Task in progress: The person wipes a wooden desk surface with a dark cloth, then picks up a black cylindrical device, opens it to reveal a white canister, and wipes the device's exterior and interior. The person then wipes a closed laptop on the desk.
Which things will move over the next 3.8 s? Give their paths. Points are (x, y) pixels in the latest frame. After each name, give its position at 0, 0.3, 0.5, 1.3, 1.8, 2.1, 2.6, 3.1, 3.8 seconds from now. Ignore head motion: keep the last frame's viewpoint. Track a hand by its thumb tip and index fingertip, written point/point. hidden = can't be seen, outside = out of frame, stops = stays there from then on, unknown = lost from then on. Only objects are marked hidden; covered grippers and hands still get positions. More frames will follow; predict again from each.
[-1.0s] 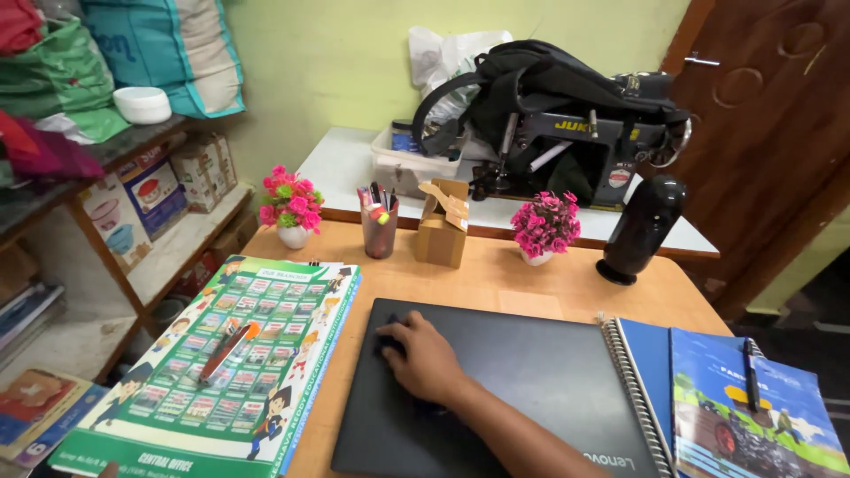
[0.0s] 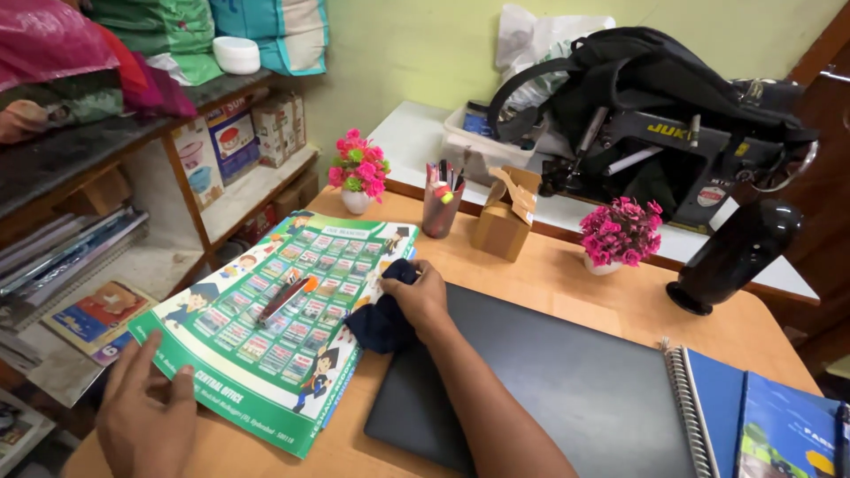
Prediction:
dark navy cloth: (382, 316) (389, 315) (387, 314) (381, 322) (400, 304) (423, 301) (583, 341) (553, 326) (636, 457)
stack of notebooks with green cover: (282, 319) (291, 310) (301, 309) (297, 306) (296, 304) (331, 305) stops
left hand: (190, 371)/(161, 333) (188, 357)/(154, 315) (198, 355)/(166, 317) (304, 313)/(298, 275) (343, 303)/(336, 269) (413, 341)/(408, 305) (433, 359)/(430, 317) (426, 345)/(429, 314) (433, 355)/(428, 320)
right hand: (383, 284)/(404, 267) (391, 277)/(407, 261) (394, 277)/(414, 262) (387, 285)/(394, 269) (417, 274)/(414, 251) (415, 318)/(421, 285) (571, 344)/(593, 318) (502, 347)/(537, 322) outside/(613, 442)

